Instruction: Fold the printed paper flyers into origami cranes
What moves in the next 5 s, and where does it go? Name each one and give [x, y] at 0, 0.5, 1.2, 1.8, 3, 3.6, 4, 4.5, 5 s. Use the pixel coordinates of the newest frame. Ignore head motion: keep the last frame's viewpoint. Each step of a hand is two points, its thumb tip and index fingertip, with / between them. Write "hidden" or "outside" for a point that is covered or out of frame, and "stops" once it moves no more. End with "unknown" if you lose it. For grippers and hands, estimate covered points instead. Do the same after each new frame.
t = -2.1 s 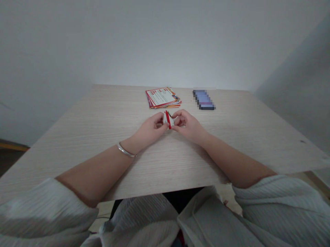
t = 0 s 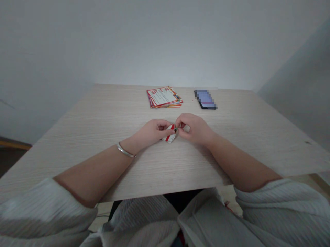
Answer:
red and white paper origami crane: [170, 134] [170, 134] [169, 134] [170, 132] [167, 125] [168, 127] [167, 124] [167, 125] [169, 126]
left hand: [177, 132]/[169, 136] [176, 133]/[171, 137] [177, 133]/[172, 135] [175, 130]/[170, 134] [173, 127]/[171, 130] [172, 130]/[170, 133] [172, 125]/[169, 129] stops

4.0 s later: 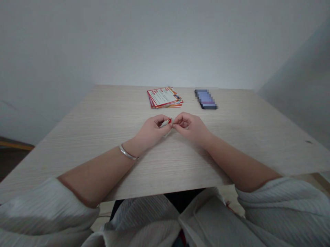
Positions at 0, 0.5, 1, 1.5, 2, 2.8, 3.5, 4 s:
left hand: [173, 125]/[170, 128] [173, 125]/[170, 129] [174, 126]/[171, 129] [174, 125]/[170, 120] [174, 126]/[173, 123] [175, 123]/[170, 121] [174, 125]/[170, 125] [175, 126]/[171, 126]
right hand: [173, 127]/[175, 126] [174, 127]/[175, 127] [174, 128]/[176, 127] [176, 122]/[180, 121] [176, 121]/[178, 123] [173, 123]/[177, 124] [175, 126]/[177, 129] [175, 126]/[176, 129]

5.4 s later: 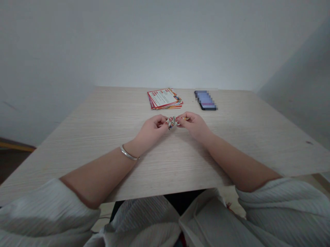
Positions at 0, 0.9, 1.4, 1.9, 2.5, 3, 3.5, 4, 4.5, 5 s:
left hand: [169, 123]/[167, 126] [172, 119]/[169, 122] [175, 124]/[172, 128] [169, 116]/[171, 118] [164, 115]/[169, 115] [165, 115]/[169, 114] [164, 116]/[168, 115] [171, 119]/[168, 114] [172, 121]/[170, 117] [173, 124]/[169, 118]

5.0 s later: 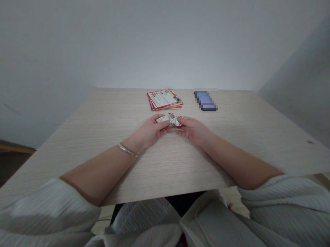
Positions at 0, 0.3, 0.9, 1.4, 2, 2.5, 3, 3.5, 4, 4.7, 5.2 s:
left hand: [173, 122]/[169, 117] [173, 125]/[171, 121] [173, 124]/[172, 122] [172, 118]/[170, 118] [173, 121]/[173, 117] [167, 116]/[166, 121] [166, 114]/[162, 115] [169, 119]/[169, 118] [169, 116]/[167, 117] [170, 115]/[163, 117] [173, 123]/[169, 118]
right hand: [173, 119]/[173, 119] [173, 121]/[173, 119] [171, 121]/[175, 123] [171, 119]/[174, 121] [169, 121]/[174, 122] [168, 125]/[174, 124] [173, 122]/[179, 113] [175, 121]/[175, 121] [175, 117]/[180, 116] [174, 118]/[181, 119] [176, 112]/[180, 113]

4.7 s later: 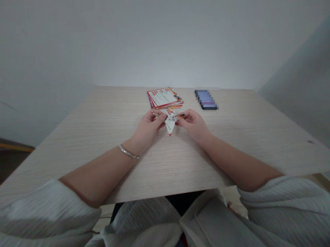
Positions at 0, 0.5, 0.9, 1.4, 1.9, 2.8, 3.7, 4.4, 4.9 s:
left hand: [170, 115]/[163, 117] [173, 123]/[169, 117] [174, 121]/[169, 119] [173, 121]/[171, 123] [178, 126]/[171, 124] [172, 119]/[173, 120] [171, 114]/[170, 120] [178, 120]/[173, 120] [178, 122]/[174, 120]
right hand: [173, 118]/[181, 119] [176, 112]/[180, 112] [173, 117]/[178, 119] [173, 119]/[174, 121] [171, 122]/[172, 120] [172, 119]/[172, 121] [173, 120]/[175, 122] [172, 122]/[176, 124] [170, 122]/[175, 125]

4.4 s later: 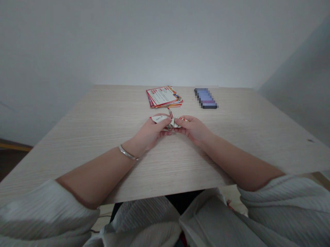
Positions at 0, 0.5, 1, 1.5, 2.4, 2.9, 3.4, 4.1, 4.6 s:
red and white paper origami crane: [172, 123] [172, 123] [172, 123] [171, 120] [168, 119] [173, 109] [168, 116] [189, 106] [193, 100]
left hand: [178, 118]/[173, 119] [177, 121]/[173, 119] [174, 122]/[169, 117] [173, 116]/[173, 115] [160, 107]/[166, 111] [150, 106]/[158, 114] [168, 113]/[164, 113] [166, 116]/[166, 114] [166, 114]/[167, 115]
right hand: [171, 120]/[175, 123] [170, 120]/[175, 124] [173, 120]/[176, 124] [169, 119]/[172, 121] [174, 115]/[170, 117] [178, 112]/[175, 114] [170, 119]/[172, 121] [191, 105]/[193, 107] [194, 98]/[195, 98]

